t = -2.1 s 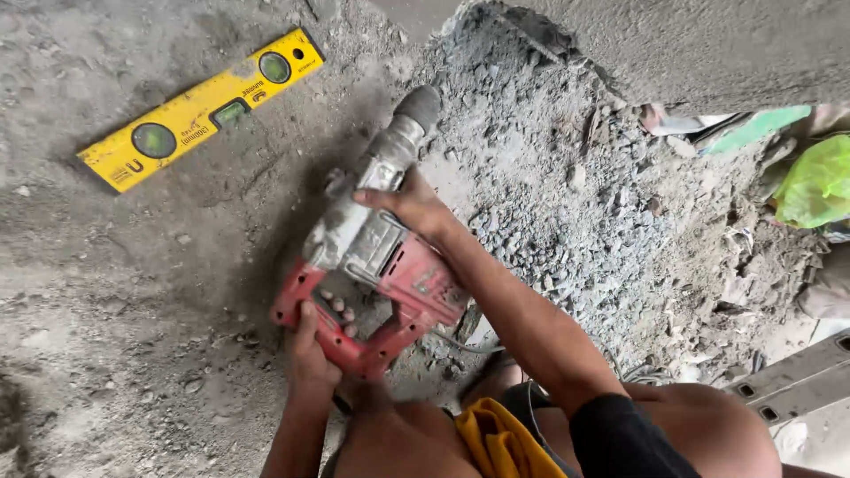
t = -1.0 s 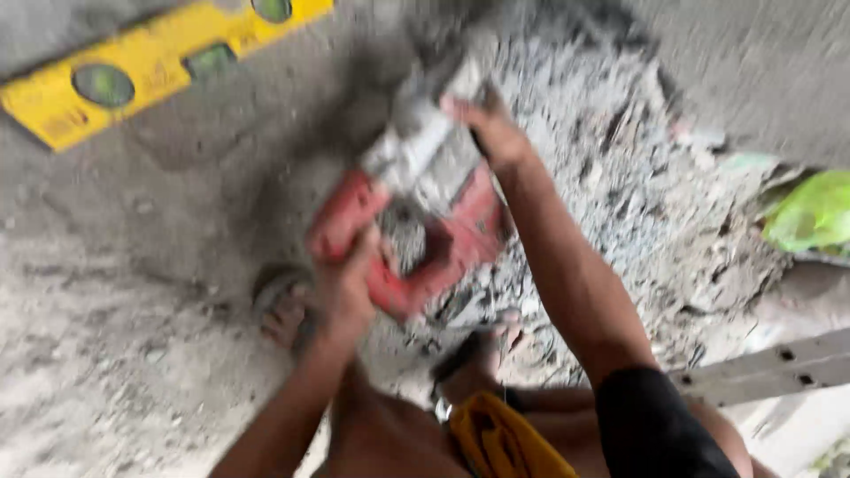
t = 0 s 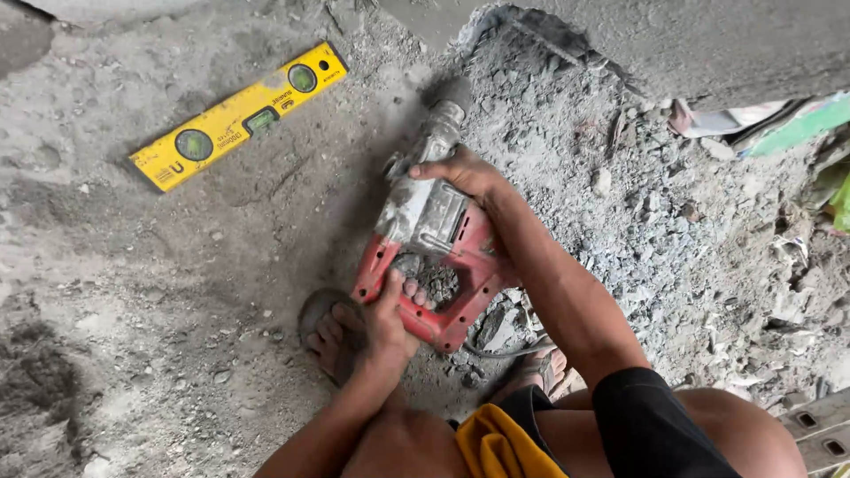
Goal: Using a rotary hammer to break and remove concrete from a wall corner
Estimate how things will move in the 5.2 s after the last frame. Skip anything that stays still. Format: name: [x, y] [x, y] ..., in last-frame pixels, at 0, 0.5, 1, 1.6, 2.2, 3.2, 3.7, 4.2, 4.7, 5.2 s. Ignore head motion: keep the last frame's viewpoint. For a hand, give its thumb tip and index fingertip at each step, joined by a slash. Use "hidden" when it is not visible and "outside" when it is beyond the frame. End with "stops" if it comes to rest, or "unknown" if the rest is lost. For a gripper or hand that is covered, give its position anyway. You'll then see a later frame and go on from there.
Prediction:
red and silver rotary hammer: [428, 223] [426, 208] [413, 181] [409, 264] [447, 227] [408, 176] [423, 240] [425, 237] [445, 217] [431, 211]
left hand: [393, 274]/[400, 283] [395, 256]/[402, 264] [379, 237]/[379, 230] [376, 329]/[375, 321] [429, 296]/[420, 270] [367, 211]/[370, 228] [404, 314]/[398, 291] [431, 343]/[427, 334] [461, 306]/[449, 303] [442, 341]/[417, 339]
right hand: [412, 174]/[426, 159] [409, 153]/[449, 144] [409, 133]/[409, 131] [402, 225]/[413, 191] [431, 193]/[453, 152] [402, 132]/[418, 122] [415, 209]/[420, 174] [446, 195]/[471, 160] [474, 168]/[444, 148] [468, 171]/[444, 128]

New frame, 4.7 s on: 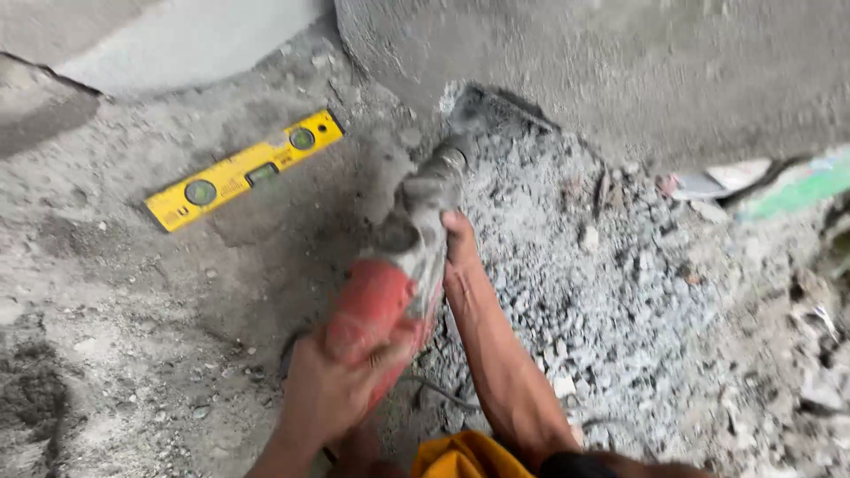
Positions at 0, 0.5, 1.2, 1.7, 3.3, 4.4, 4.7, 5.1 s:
red and silver rotary hammer: [402, 255] [390, 249] [403, 163] [410, 171] [411, 252] [388, 247] [382, 257] [343, 258]
left hand: [398, 341]/[393, 338] [386, 376]/[364, 372] [417, 293]/[398, 266] [434, 214]/[411, 220] [361, 290]/[374, 288] [342, 283]/[352, 287] [343, 289]/[347, 286] [295, 290]/[296, 278]
right hand: [438, 210]/[416, 190] [429, 213]/[415, 172] [473, 137]/[434, 99] [491, 140]/[432, 102] [442, 194]/[411, 197] [353, 201]/[397, 190] [401, 212]/[385, 194] [354, 202]/[354, 182]

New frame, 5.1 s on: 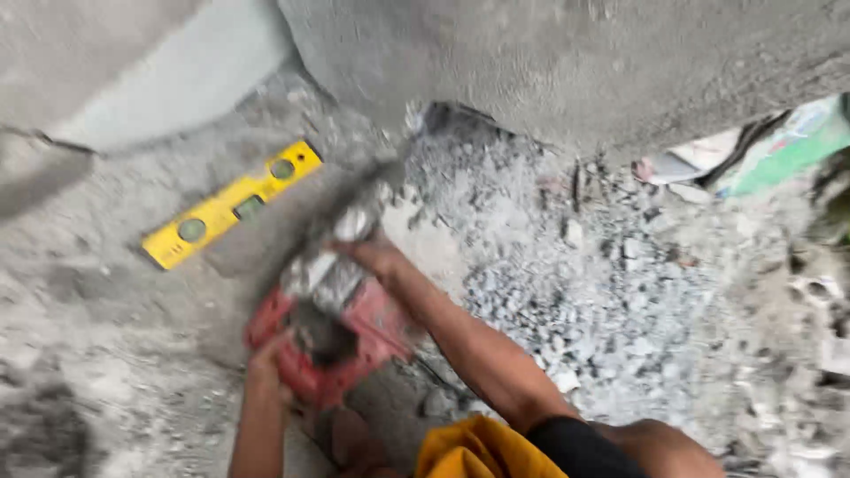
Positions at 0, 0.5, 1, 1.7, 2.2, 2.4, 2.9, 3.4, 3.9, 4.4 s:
red and silver rotary hammer: [332, 285] [322, 297] [354, 248] [348, 253] [393, 189] [387, 207] [344, 216] [339, 233] [347, 250] [314, 228]
left hand: [291, 321]/[293, 310] [291, 379]/[269, 364] [350, 331]/[310, 308] [338, 343]/[297, 359] [410, 289]/[339, 269] [396, 275]/[351, 252] [325, 273]/[298, 248] [304, 298]/[301, 270] [308, 314]/[290, 283] [258, 344]/[237, 329]
right hand: [333, 232]/[334, 214] [350, 247]/[346, 219] [401, 195]/[372, 179] [403, 194]/[371, 176] [444, 164]/[406, 133] [430, 170]/[401, 148] [390, 163]/[381, 172] [360, 180]/[352, 183] [351, 193]/[344, 191] [359, 191]/[341, 185]

